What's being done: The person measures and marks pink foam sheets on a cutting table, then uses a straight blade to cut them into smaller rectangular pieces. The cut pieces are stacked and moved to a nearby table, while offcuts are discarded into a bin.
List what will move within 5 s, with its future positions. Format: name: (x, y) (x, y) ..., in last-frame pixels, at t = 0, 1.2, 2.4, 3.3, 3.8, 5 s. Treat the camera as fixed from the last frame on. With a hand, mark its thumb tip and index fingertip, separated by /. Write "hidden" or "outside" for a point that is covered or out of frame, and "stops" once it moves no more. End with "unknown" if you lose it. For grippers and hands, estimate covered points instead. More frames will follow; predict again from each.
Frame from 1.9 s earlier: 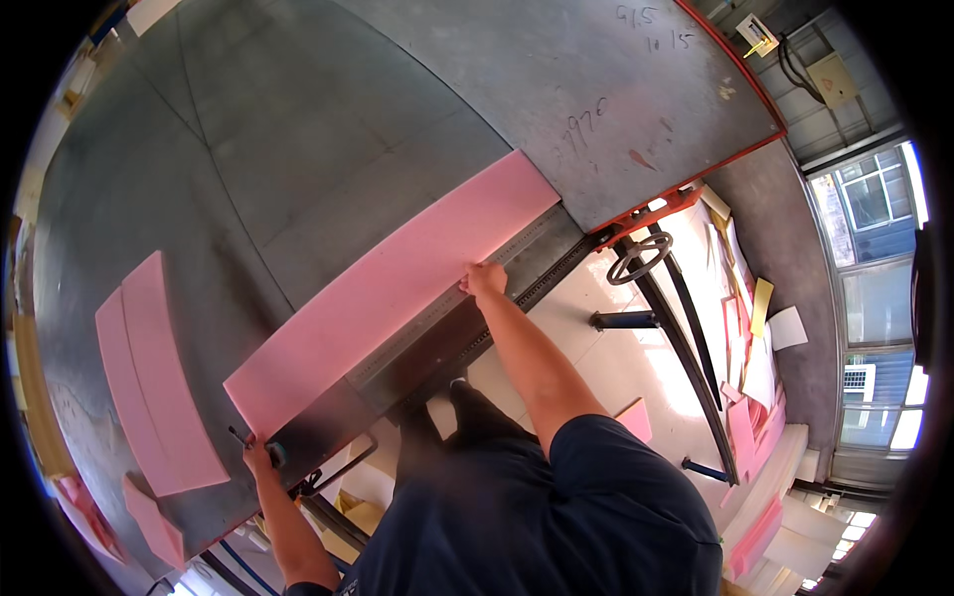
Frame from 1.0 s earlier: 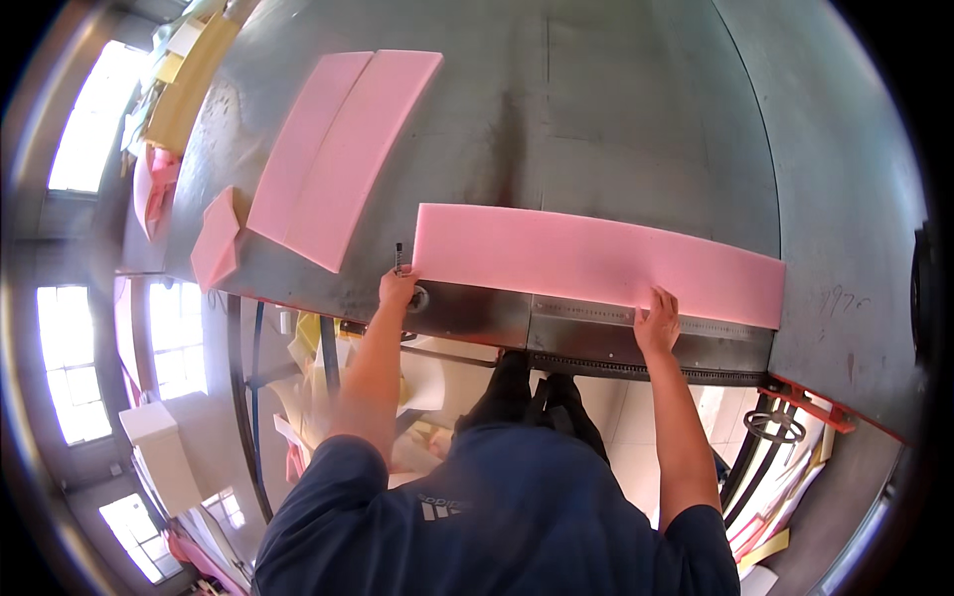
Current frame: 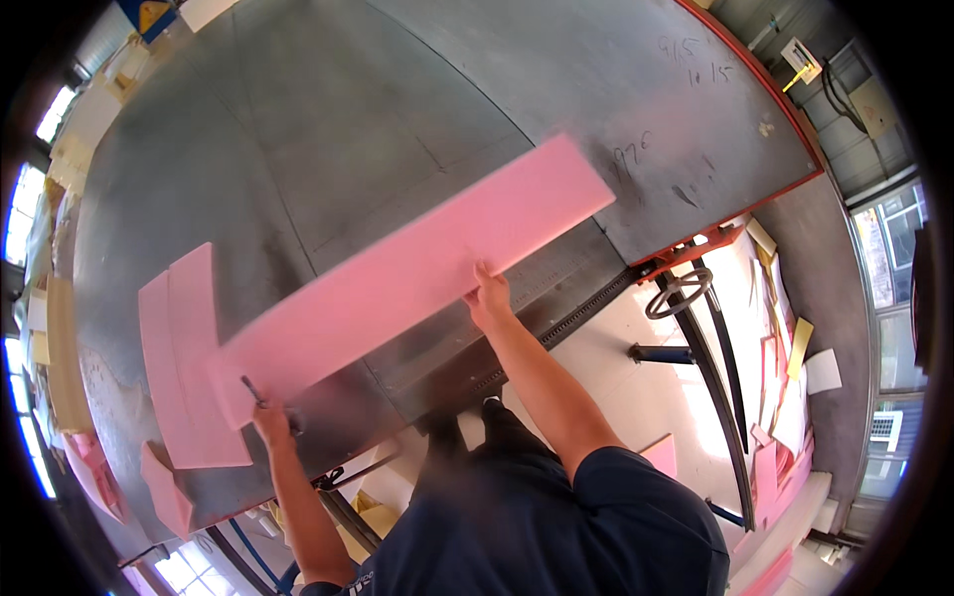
long pink foam strip: (417, 271) (430, 299) (412, 313) (423, 309) (434, 301) (436, 298)
black marker pen: (253, 392) (262, 435) (280, 425) (313, 403) (314, 395) (313, 392)
blue tape measure: (292, 423) (296, 446) (317, 443) (328, 436) stops
sliding steel cutting table: (298, 149) (298, 149) (298, 149) (265, 212) (304, 196) (321, 241)
left hand: (278, 391)/(271, 385) (282, 427)/(279, 425) (299, 427)/(292, 426) (318, 413)/(306, 394) (321, 408)/(308, 390) (318, 404)/(306, 386)
right hand: (480, 259)/(475, 257) (526, 275)/(522, 282) (456, 316)/(453, 298) stops

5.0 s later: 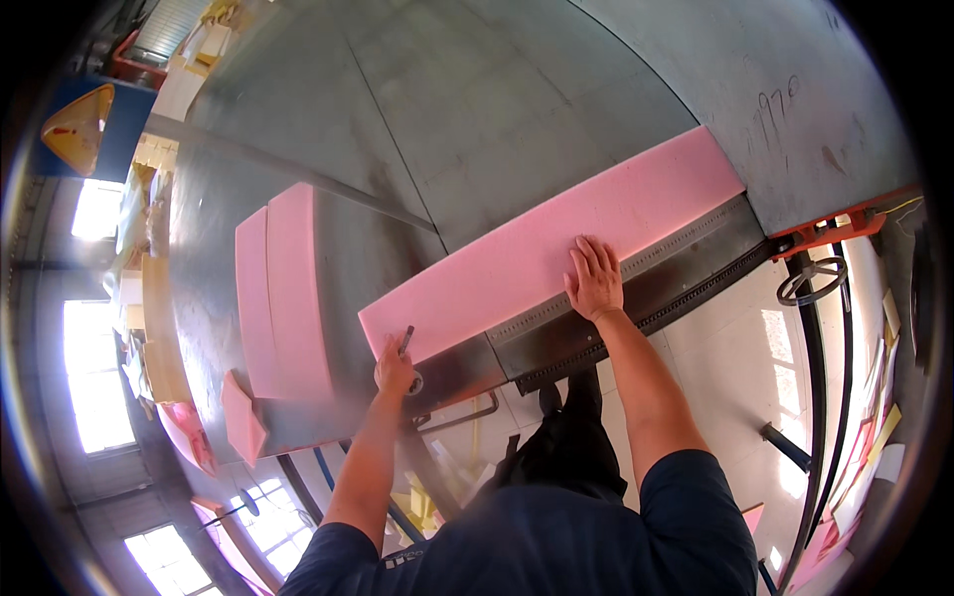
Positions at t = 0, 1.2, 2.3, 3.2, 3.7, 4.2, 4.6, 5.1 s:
long pink foam strip: (555, 250) (546, 231) (534, 251) (614, 219) (539, 264) (517, 232) (568, 157) (570, 143)
wide pink foam sheet: (295, 291) (295, 291) (295, 291) (295, 291) (295, 291) (315, 313) (322, 320) (322, 320)
small pink foam offcut: hidden hidden (418, 322) (227, 416) (237, 427) stops
black marker pen: (404, 341) hidden (378, 362) (331, 418) (312, 440) (328, 424) hidden hidden
blue tape measure: (413, 383) (477, 438) (413, 387) (274, 451) (336, 438) (356, 432) (407, 417) (527, 373)
sliding steel cutting table: (402, 149) (388, 136) (288, 159) (388, 127) stops
left hand: (408, 354)/(398, 334) (465, 421)/(462, 405) (392, 367)/(376, 372) (251, 448)/(259, 446) (320, 426)/(326, 430) (345, 416)/(345, 419) (365, 425)/(380, 426) (533, 338)/(542, 340)
right hand: (571, 274)/(577, 252) (564, 273)/(572, 243) (582, 265)/(589, 239) (596, 247)/(607, 251) (526, 304)/(530, 281) (532, 251)/(544, 232) (617, 146)/(633, 124) (843, 257)/(853, 263)

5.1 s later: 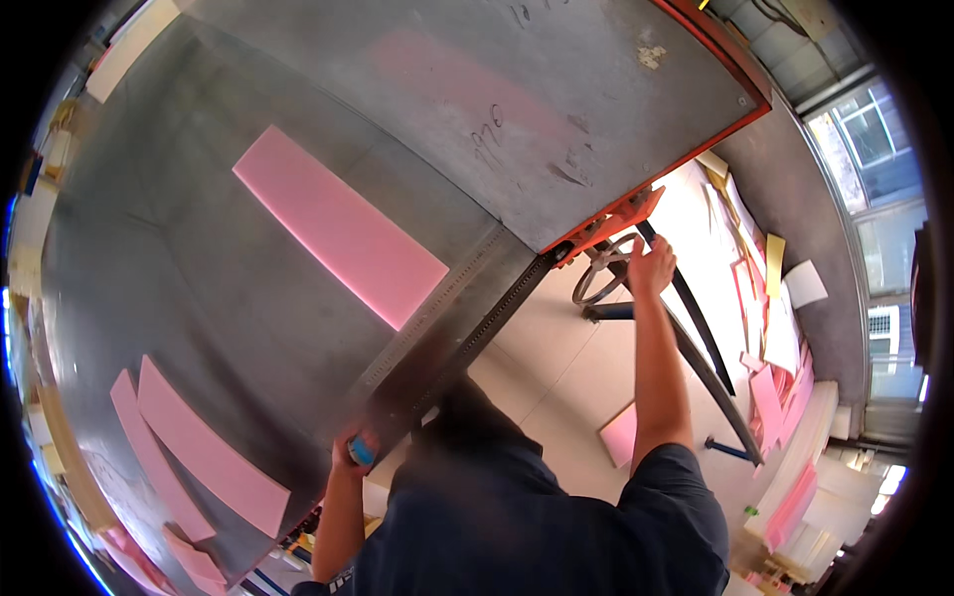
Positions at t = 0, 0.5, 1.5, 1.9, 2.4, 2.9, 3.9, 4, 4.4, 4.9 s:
long pink foam strip: (337, 225) (337, 225) (337, 225) (337, 225) (350, 219) (372, 197) (361, 189) stops
wide pink foam sheet: (209, 451) (209, 451) (209, 451) (209, 451) (209, 451) (209, 451) (209, 451) (210, 449) (212, 429) (253, 340)
black marker pen: hidden hidden (395, 404) (344, 384) (320, 255) (349, 228) (284, 463) (270, 504) (259, 496) (289, 418)
blue tape measure: (361, 450) (371, 480) (416, 442) (380, 414) (345, 288) (372, 263) (319, 467) (304, 501) (288, 511) (318, 444)
metal handwheel: (608, 271) (605, 282) (598, 297) stops
grey red-edged guide fence: (552, 89) (527, 97) (510, 115) (372, 40) stops
left hand: (353, 422)/(362, 420) (367, 452)/(372, 450) (416, 413)/(416, 411) (371, 385)/(369, 382) (338, 263)/(324, 260) (364, 239)/(345, 226) (300, 455)/(297, 457) (283, 494)/(279, 498) (269, 501)/(269, 502) (297, 429)/(288, 420)
right hand: (640, 239)/(655, 238) (616, 270)/(623, 281) (620, 279)/(620, 286) (620, 305)/(611, 316) (429, 292)/(433, 305) (454, 271)/(455, 284) (468, 300)/(475, 313) (452, 323)/(458, 333) (296, 449)/(302, 431) (344, 379)/(355, 370)

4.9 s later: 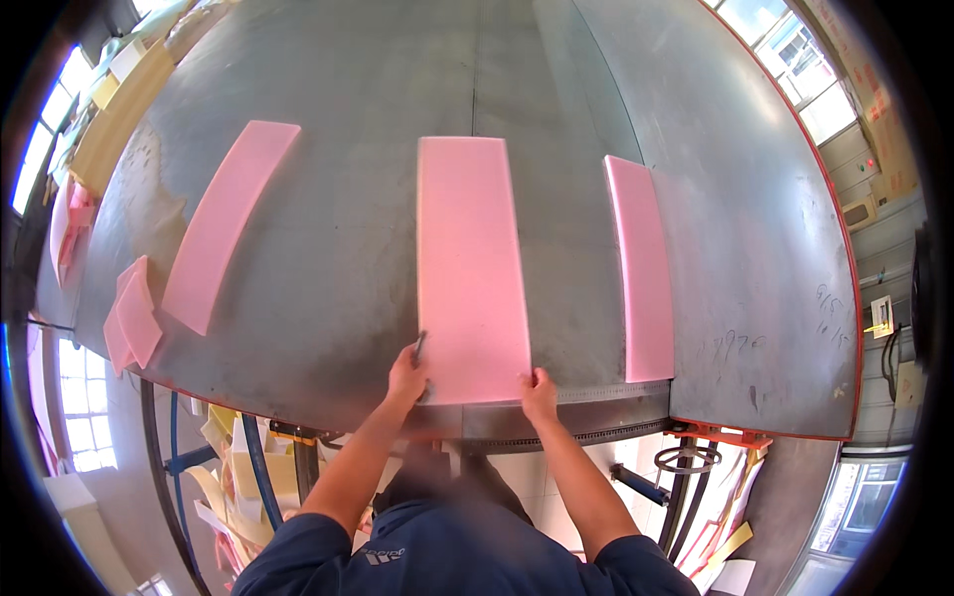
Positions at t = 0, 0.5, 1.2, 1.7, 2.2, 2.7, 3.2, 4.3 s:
wide pink foam sheet: (471, 268) (506, 250) (502, 259) stops
black marker pen: (419, 347) (444, 317) (443, 326) (441, 330) (439, 327) (411, 339) (482, 393) (522, 386)
blue tape measure: (423, 390) (451, 360) (445, 367) (445, 370) (442, 370) (422, 379) (498, 421) (648, 399)
left hand: (418, 362)/(414, 347) (454, 332)/(447, 331) (449, 344)/(446, 344) (448, 346)/(443, 347) (446, 347)/(442, 348) (428, 349)/(425, 354) (491, 401)/(480, 407) (546, 396)/(541, 397)
right hand: (515, 370)/(523, 371) (550, 353)/(556, 352) (549, 356)/(553, 353) (551, 360)/(553, 358) (551, 358)/(552, 358) (525, 388)/(530, 382) (493, 420)/(484, 411) (642, 395)/(643, 394)

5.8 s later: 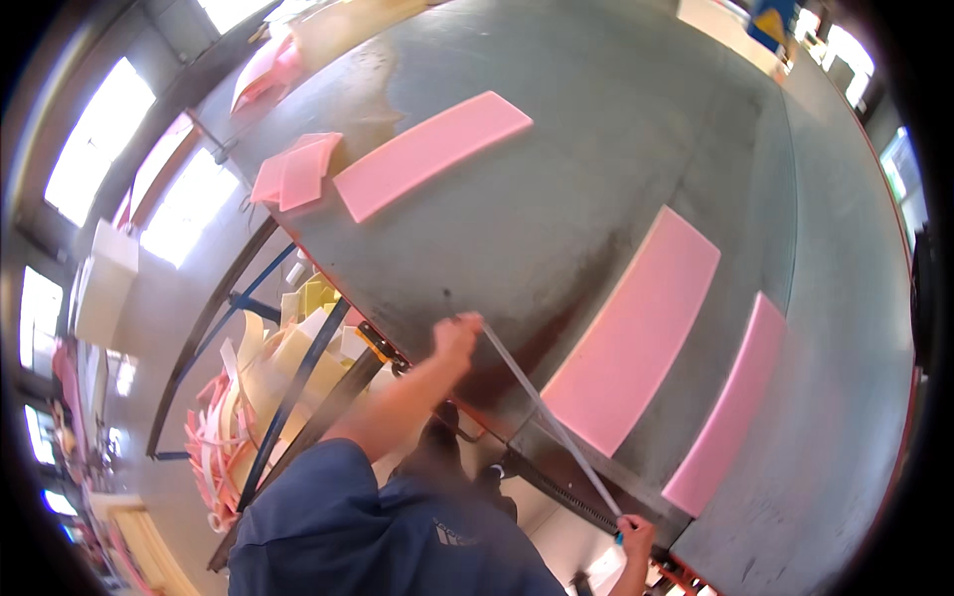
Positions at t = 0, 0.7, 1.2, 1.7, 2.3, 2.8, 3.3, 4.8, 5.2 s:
black marker pen: (449, 304) (355, 292) (360, 277) (391, 269) (425, 260) (433, 272) (444, 286) stops
blue tape measure: (622, 535) (471, 315) (471, 324) (442, 305) (462, 295) stops
sliding steel cutting table: (596, 171) (596, 171) (596, 171) (596, 171) (596, 171) (596, 171) (596, 171) (612, 227) (632, 201)
left hand: (481, 323)/(480, 324) (371, 301)/(373, 310) (376, 290)/(379, 297) (372, 288)/(372, 295) (417, 273)/(416, 261) (416, 286)/(406, 265) (542, 361)/(545, 346) (591, 320)/(600, 304) (591, 318)/(598, 307)
right hand: (619, 519)/(621, 517) (470, 296)/(467, 302) (471, 309)/(470, 316) (445, 285)/(450, 293) (456, 302)/(479, 296) (547, 498)/(567, 494) (602, 461)/(623, 454) (580, 438)/(606, 423) (579, 434)/(604, 420)

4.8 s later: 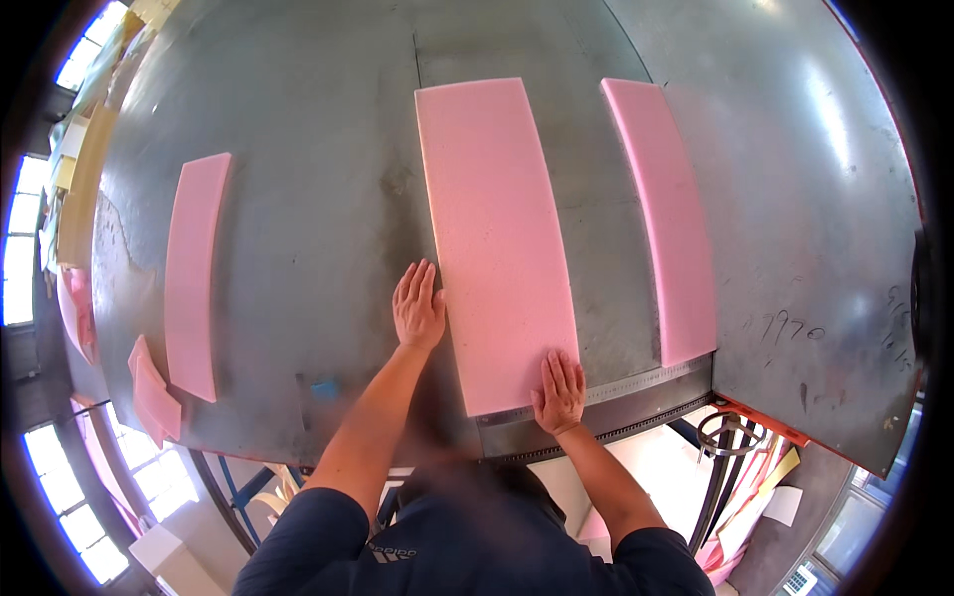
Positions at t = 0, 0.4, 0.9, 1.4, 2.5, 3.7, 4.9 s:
wide pink foam sheet: (499, 246) (500, 239) (500, 246) (501, 256) (512, 287) (515, 288) (516, 274)
thin pink foam strip: hidden hidden hidden hidden hidden (454, 299) (370, 356)
sliding steel cutting table: (380, 164) (376, 118) (364, 138) (363, 149) (361, 204) (355, 153) (334, 144)
left hand: (440, 290)/(433, 266) (438, 289)/(435, 270) (437, 285)/(433, 268) (433, 278)/(428, 263) (442, 353)/(436, 350) (441, 346)/(432, 339) (425, 449)/(417, 448)
right hand: (538, 392)/(547, 360) (533, 389)/(543, 358) (534, 386)/(545, 356) (536, 383)/(546, 354) (538, 376)/(549, 352) stops

